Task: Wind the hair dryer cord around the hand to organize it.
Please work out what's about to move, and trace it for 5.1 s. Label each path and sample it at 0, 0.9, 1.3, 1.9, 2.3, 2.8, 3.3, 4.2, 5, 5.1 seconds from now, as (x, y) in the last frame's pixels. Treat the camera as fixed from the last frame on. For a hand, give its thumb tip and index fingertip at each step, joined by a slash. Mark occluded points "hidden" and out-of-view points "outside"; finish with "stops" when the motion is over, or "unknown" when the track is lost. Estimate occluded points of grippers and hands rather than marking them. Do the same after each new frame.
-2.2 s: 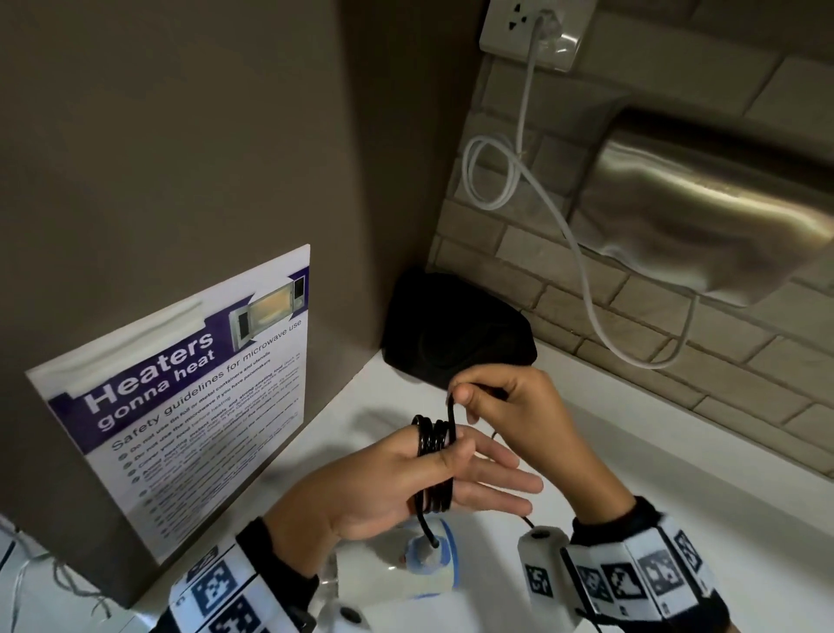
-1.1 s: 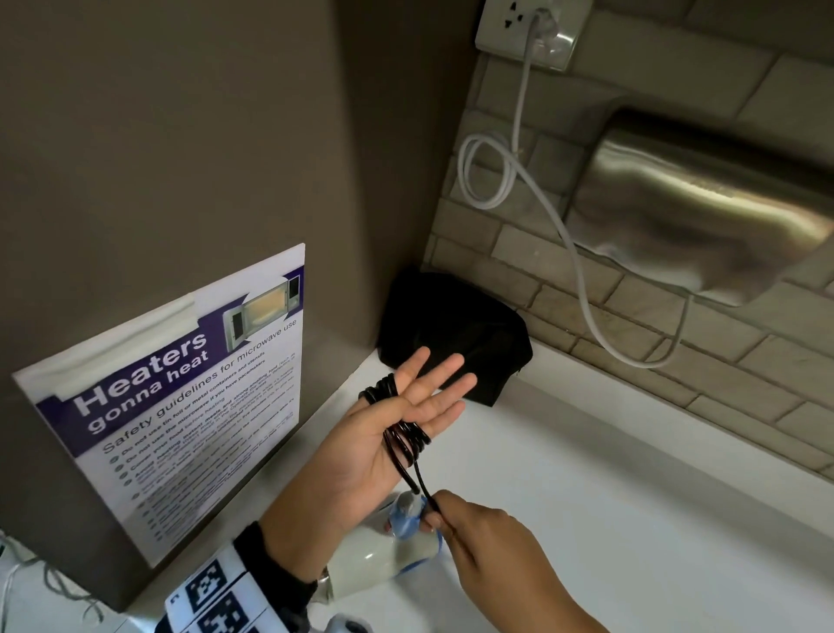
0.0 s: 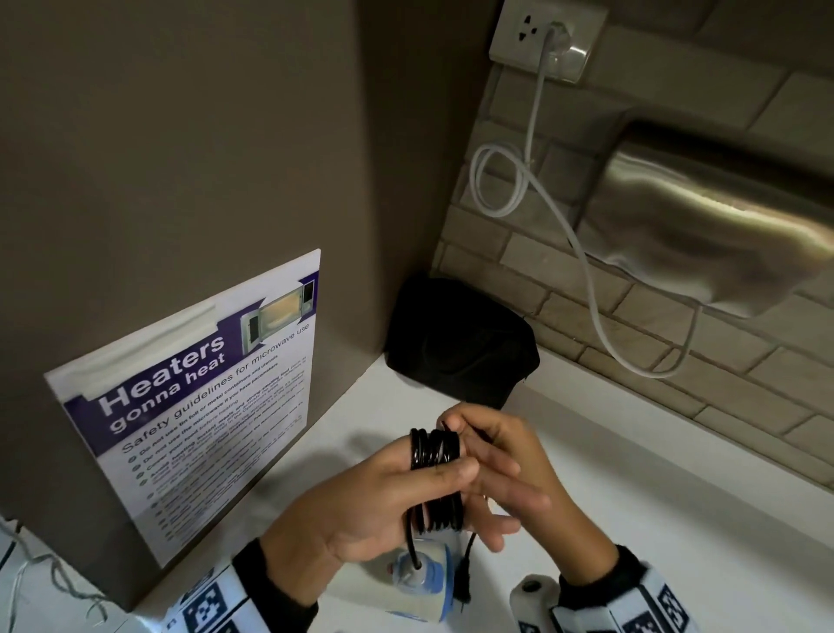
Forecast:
white and blue hair dryer with black cord: (404, 585) (403, 580) (400, 582) (399, 575) (393, 567) (390, 575) (392, 575) stops
left hand: (478, 461)/(517, 467) (468, 412)/(513, 419) (461, 411)/(470, 441) (434, 381)/(465, 360) (428, 377)/(421, 345) (460, 399)/(497, 436) (459, 402)/(473, 441) (456, 389)/(444, 449) (458, 404)/(460, 431) (463, 406)/(461, 440)
right hand: (458, 442)/(455, 458) (452, 443)/(422, 475) (462, 464)/(448, 469) (437, 473)/(417, 500) (462, 497)/(447, 502) (474, 396)/(464, 408) (459, 387)/(454, 412) (457, 397)/(453, 437) (478, 386)/(484, 430) (478, 386)/(486, 432)

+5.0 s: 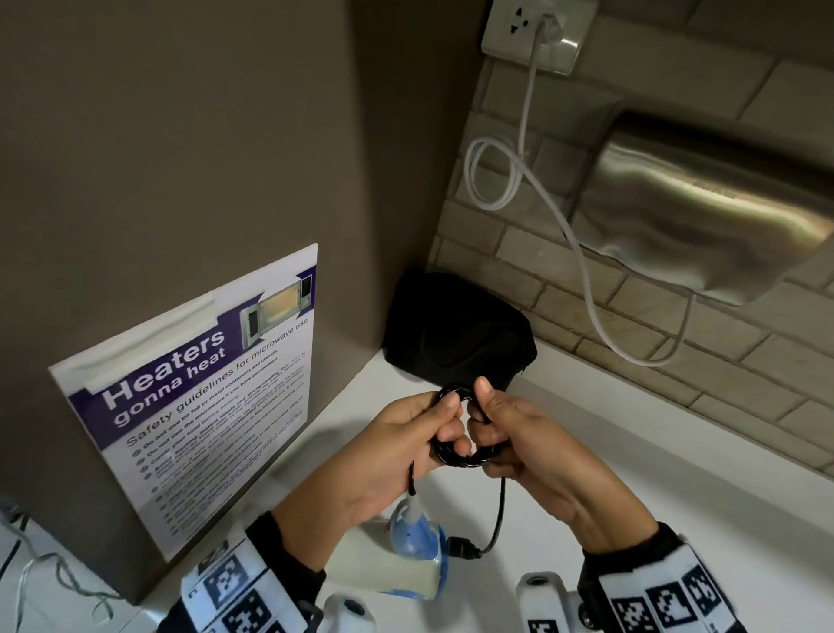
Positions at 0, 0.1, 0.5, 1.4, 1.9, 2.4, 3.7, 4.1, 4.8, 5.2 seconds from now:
left hand: (457, 393)/(459, 420) (461, 395)/(460, 428) (458, 401)/(457, 414) (446, 391)/(445, 418) (452, 400)/(450, 419) (437, 388)/(425, 402) (438, 395)/(456, 400) (435, 392)/(449, 405) (437, 388)/(447, 409) (433, 388)/(451, 404)
right hand: (475, 376)/(482, 418) (475, 376)/(484, 420) (477, 375)/(480, 422) (501, 407)/(482, 408) (468, 415)/(455, 400) (436, 439)/(442, 384) (485, 433)/(470, 422) (477, 437)/(472, 428) (463, 411)/(449, 408) (447, 458)/(434, 431)

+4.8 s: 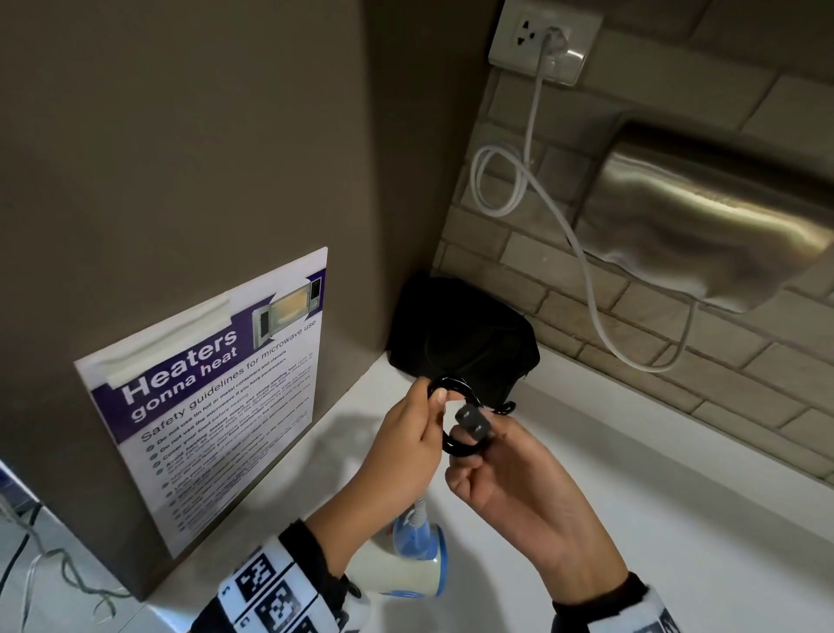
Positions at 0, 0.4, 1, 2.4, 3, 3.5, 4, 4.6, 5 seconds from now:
white and blue hair dryer with black cord: (399, 561) (399, 563) (398, 555) (396, 542) (395, 543) (391, 547) (392, 553) (386, 544) (386, 543)
left hand: (443, 390)/(453, 411) (438, 390)/(456, 406) (415, 382)/(441, 394) (451, 371)/(463, 376) (452, 369)/(469, 368) (475, 390)/(490, 398) (436, 416)/(442, 415) (411, 378)/(441, 392) (416, 371)/(439, 378)
right hand: (469, 412)/(454, 409) (452, 459)/(440, 432) (458, 463)/(429, 429) (459, 417)/(444, 414) (454, 427)/(443, 404) (476, 403)/(480, 420) (464, 407)/(454, 404) (479, 420)/(457, 424) (490, 444)/(474, 457)

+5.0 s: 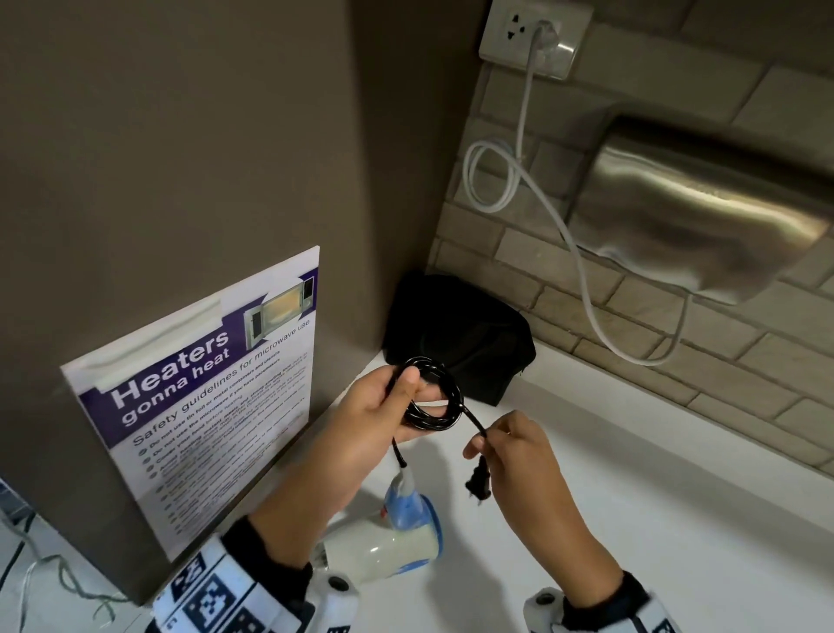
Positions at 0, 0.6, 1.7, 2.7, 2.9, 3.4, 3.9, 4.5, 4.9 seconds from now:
white and blue hair dryer with black cord: (383, 542) (395, 544) (394, 544) (392, 542) (395, 541) (399, 535) (402, 538) (394, 541) (396, 537)
left hand: (411, 369)/(434, 376) (426, 382)/(435, 388) (429, 379)/(451, 379) (467, 400)/(464, 374) (469, 387)/(464, 383) (441, 367)/(442, 372) (455, 384)/(433, 353) (429, 359)/(434, 372) (423, 372)/(427, 368)
right hand: (486, 441)/(471, 454) (447, 445)/(433, 415) (496, 400)/(477, 399) (443, 420)/(431, 397) (446, 434)/(431, 387) (452, 467)/(439, 408) (451, 437)/(439, 454) (455, 454)/(434, 465) (462, 446)/(442, 455)

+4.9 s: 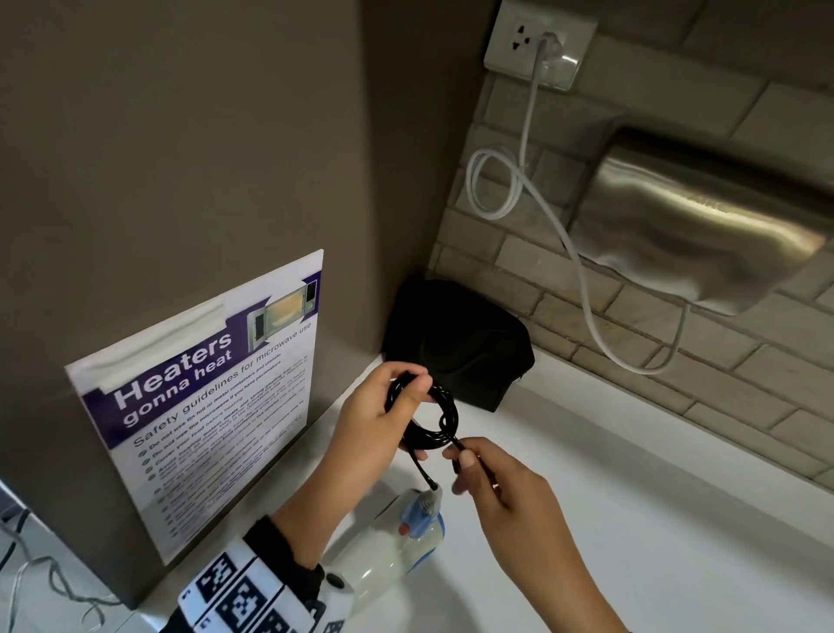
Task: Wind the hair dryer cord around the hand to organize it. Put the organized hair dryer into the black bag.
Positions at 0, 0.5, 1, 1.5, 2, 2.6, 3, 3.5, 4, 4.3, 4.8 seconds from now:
white and blue hair dryer with black cord: (395, 543) (391, 544) (391, 535) (378, 546) (386, 545) (393, 542) (401, 537) (411, 538) (449, 574) (472, 628) outside
left hand: (425, 378)/(429, 373) (459, 398)/(453, 384) (442, 391)/(435, 358) (429, 381)/(417, 366) (407, 362)/(438, 372) (451, 427)/(443, 414) (390, 484)/(412, 467) (437, 487)/(430, 440) (477, 487)/(458, 458) (498, 521)/(474, 495) (502, 533)/(463, 503)
right hand: (462, 452)/(442, 461) (434, 442)/(424, 457) (410, 455)/(399, 470) (397, 488)/(400, 518) (451, 411)/(450, 390) (477, 395)/(475, 428) (485, 394)/(467, 416) (501, 404)/(479, 402) (534, 447)/(546, 423) (536, 487)/(539, 475) (523, 523)/(530, 520)

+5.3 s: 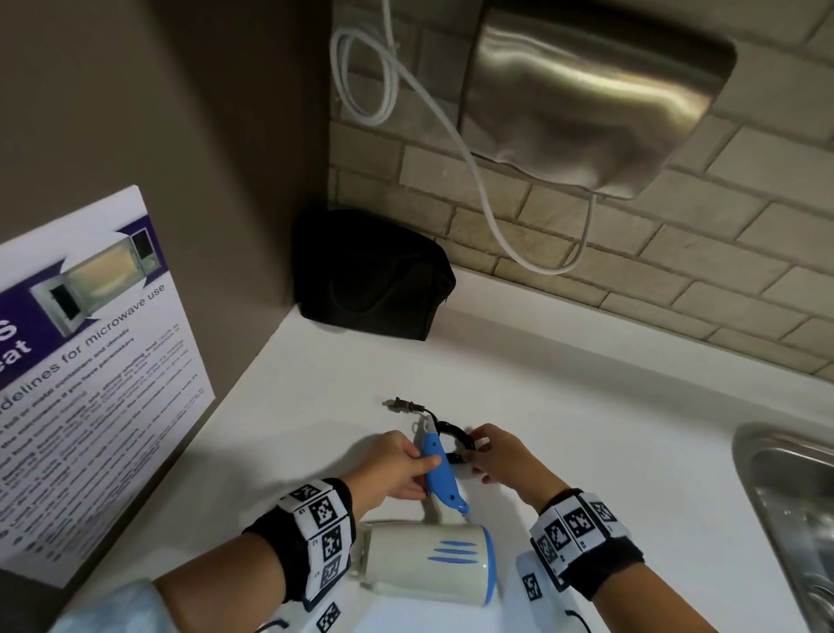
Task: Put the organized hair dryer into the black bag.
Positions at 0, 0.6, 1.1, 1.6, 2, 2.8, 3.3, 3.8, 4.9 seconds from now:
white and blue hair dryer with black cord: (430, 551) (389, 537) stops
black bag with handles: (371, 274) (371, 274) (364, 275) (371, 288) (297, 352) (286, 456) (283, 453) (285, 452) (283, 421)
left hand: (438, 457)/(421, 455) (352, 460)/(348, 465) (302, 475)/(304, 477) (298, 461)/(301, 461) (315, 437)/(334, 417) (255, 424)/(258, 411) (247, 423)/(252, 428) (252, 433)/(251, 439) (226, 369)/(245, 382)
right hand: (462, 448)/(466, 444) (420, 395)/(421, 366) (409, 299)/(417, 263) (430, 281)/(427, 273) (376, 314)/(369, 305) (369, 345)/(365, 358) (361, 341)/(358, 356) (371, 341)/(371, 328) (237, 439)/(223, 445)

